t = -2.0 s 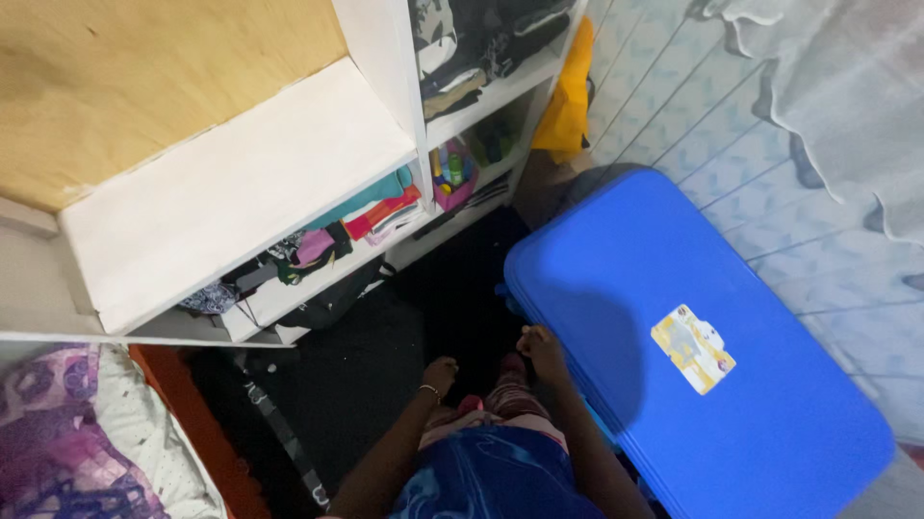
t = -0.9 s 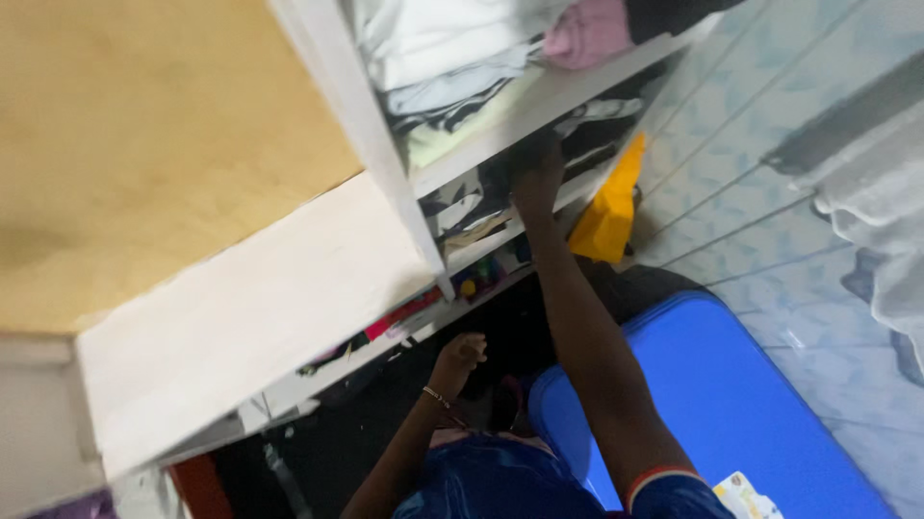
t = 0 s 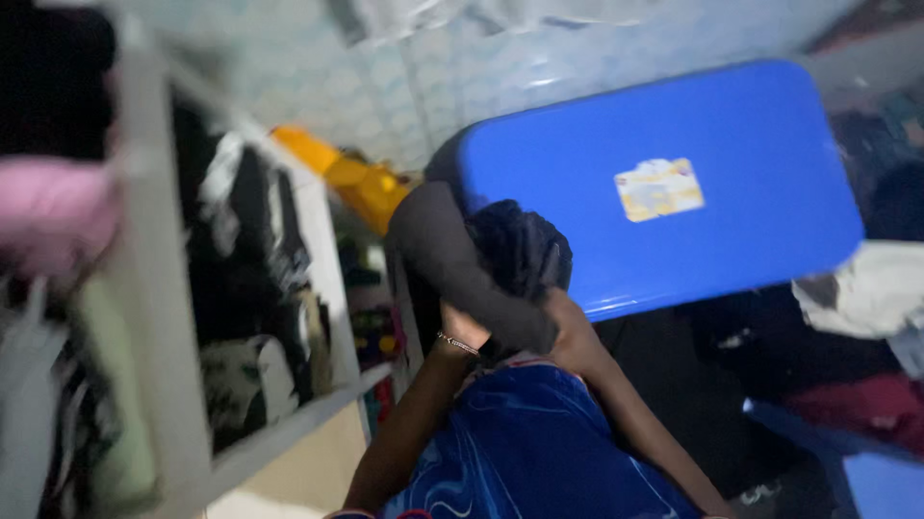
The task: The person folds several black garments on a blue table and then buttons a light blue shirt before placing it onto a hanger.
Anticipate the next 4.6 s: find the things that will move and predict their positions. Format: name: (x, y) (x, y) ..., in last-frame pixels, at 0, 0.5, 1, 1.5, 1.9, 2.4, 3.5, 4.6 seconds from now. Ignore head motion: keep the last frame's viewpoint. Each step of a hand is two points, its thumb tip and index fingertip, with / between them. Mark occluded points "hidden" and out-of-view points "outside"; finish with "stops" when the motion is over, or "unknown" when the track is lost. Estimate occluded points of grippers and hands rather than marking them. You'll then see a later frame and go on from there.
black trousers: (484, 267) (629, 247) (657, 209) (652, 206) (617, 219) (651, 209) (620, 227) (632, 234)
left hand: (453, 288)/(474, 288) (602, 228)/(630, 218) (601, 207)/(601, 200) (633, 241)/(606, 225) (566, 240)/(550, 219) (516, 227)/(487, 196) (607, 290)/(604, 269) (598, 161)/(583, 152)
right hand: (518, 351)/(527, 307) (669, 271)/(691, 221) (704, 229)/(720, 206) (653, 271)/(649, 247) (683, 228)/(711, 199) (813, 195)/(836, 192) (715, 250)/(711, 253) (719, 200)/(719, 203)

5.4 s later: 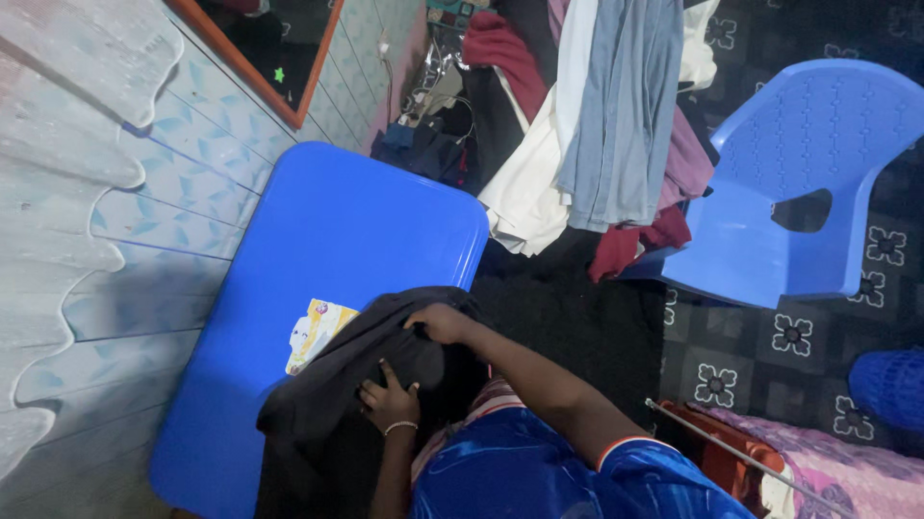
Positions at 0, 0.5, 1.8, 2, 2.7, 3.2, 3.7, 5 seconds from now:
black trousers: (354, 396) (362, 381) (408, 400) (417, 398) (611, 403) (703, 421) (704, 449) (784, 326)
left hand: (418, 386)/(382, 361) (422, 394)/(388, 366) (506, 398)/(502, 371) (562, 409)/(562, 394) (705, 473)/(705, 458) (772, 480)/(771, 464) outside/(824, 483) (744, 277)/(752, 282)
right hand: (428, 333)/(407, 328) (495, 337)/(505, 316) (526, 401)/(531, 368) (536, 404)/(548, 369) (718, 429)/(712, 416) (911, 504)/(919, 483) outside/(859, 491) (896, 340)/(915, 328)

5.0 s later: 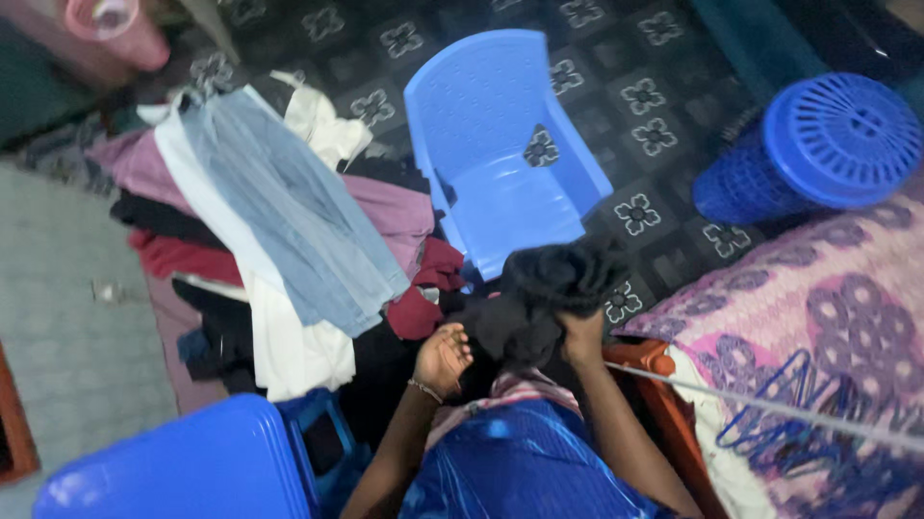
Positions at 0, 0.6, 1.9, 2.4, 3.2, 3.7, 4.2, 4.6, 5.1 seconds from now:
black trousers: (546, 296) (565, 163) (553, 218) stops
blue plastic armchair: (498, 156) (498, 156) (498, 156) (498, 156) (495, 203) (513, 198) (558, 189) (580, 224) (580, 224)
left hand: (446, 334)/(456, 332) (455, 305)/(464, 301) outside (398, 465)/(405, 459) (461, 279)/(455, 273) (462, 281)/(453, 275) (480, 289)/(469, 276) (504, 402)/(501, 399) outside
right hand: (556, 317)/(566, 289) (576, 109)/(586, 100) (416, 424)/(415, 420) (480, 374)/(478, 381) (585, 219)/(603, 202) (612, 242)/(621, 243) (608, 263)/(628, 262) (567, 323)/(574, 306) (520, 430)/(513, 416)

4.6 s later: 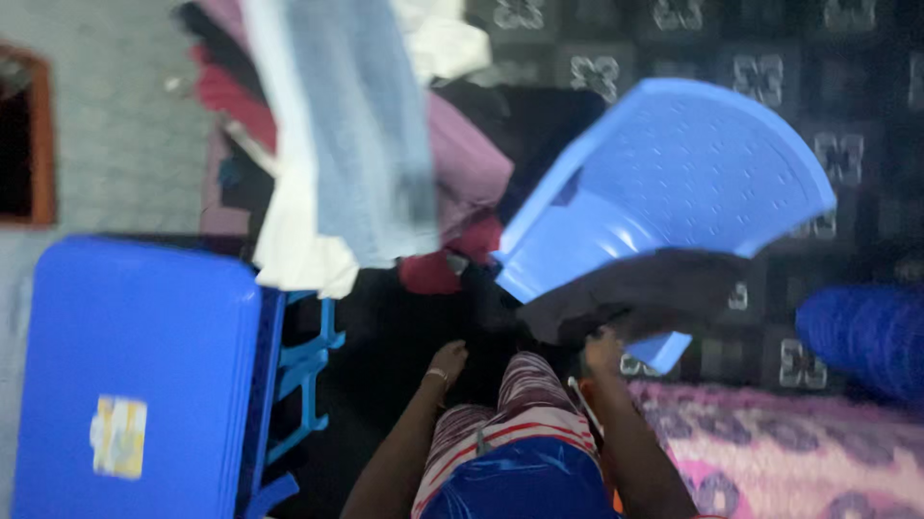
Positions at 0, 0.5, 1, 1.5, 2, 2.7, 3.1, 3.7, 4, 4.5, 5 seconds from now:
navy garment with flower motif: hidden hidden hidden hidden hidden outside (152, 461) (229, 371) (296, 363) (347, 394) (367, 334)
left hand: (471, 343)/(470, 336) (384, 462)/(382, 450) (319, 484)/(323, 471) outside/(219, 511) outside outside outside outside outside outside (267, 472)/(274, 468)
right hand: (583, 324)/(603, 313) (467, 385)/(469, 368) (273, 423)/(275, 413) (144, 460)/(152, 455) outside outside outside outside/(21, 507) outside (243, 494)/(250, 482) (291, 436)/(291, 429)

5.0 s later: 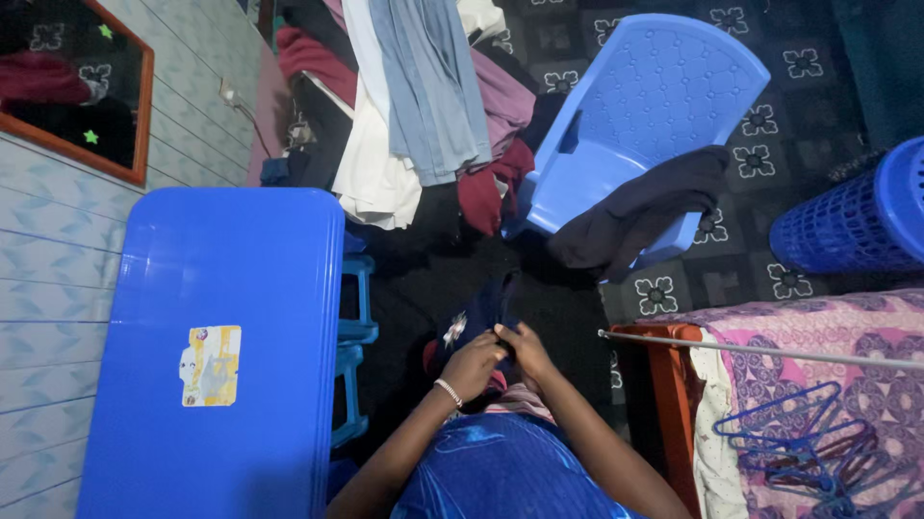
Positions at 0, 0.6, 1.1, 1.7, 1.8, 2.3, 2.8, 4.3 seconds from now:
navy garment with flower motif: (481, 324) (592, 174) (574, 203) stops
left hand: (494, 351)/(495, 355) (475, 365)/(479, 356) (429, 375)/(431, 365) (304, 511)/(307, 496) outside outside outside outside
right hand: (501, 326)/(493, 329) (613, 194)/(617, 192) (457, 352)/(451, 349) (341, 467)/(337, 463) (317, 499)/(313, 495) outside outside outside

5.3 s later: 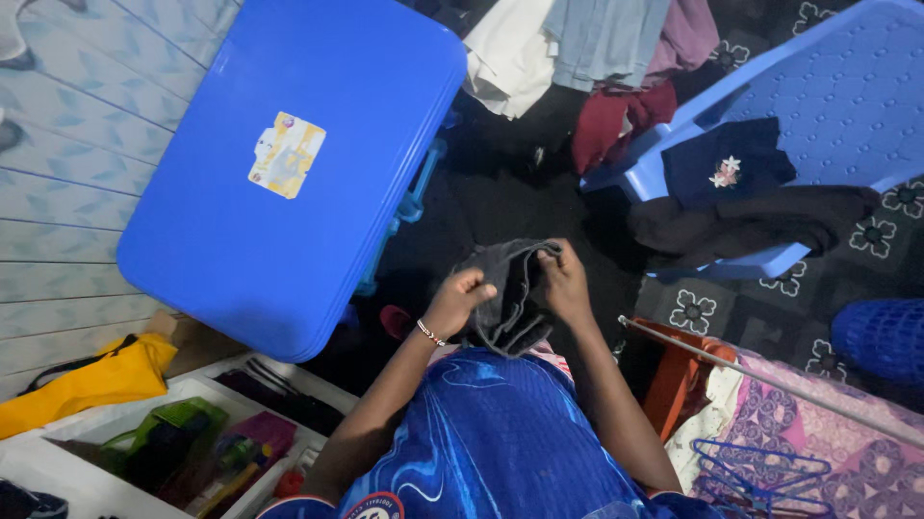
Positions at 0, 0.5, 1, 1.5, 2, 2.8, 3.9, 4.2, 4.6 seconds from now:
dark grey shorts: (508, 293) (524, 281) (528, 291) (544, 283) (754, 182) (678, 238) hidden hidden hidden
left hand: (496, 295)/(489, 298) (501, 266)/(502, 270) (501, 271)/(500, 275) (539, 307)/(544, 302) (498, 298)/(504, 298) (383, 330)/(385, 321) outside outside outside
right hand: (541, 252)/(539, 252) (520, 284)/(549, 257) (535, 292)/(525, 292) (556, 285)/(545, 290) (787, 198)/(774, 194) (362, 315)/(358, 320) outside outside (52, 514)/outside

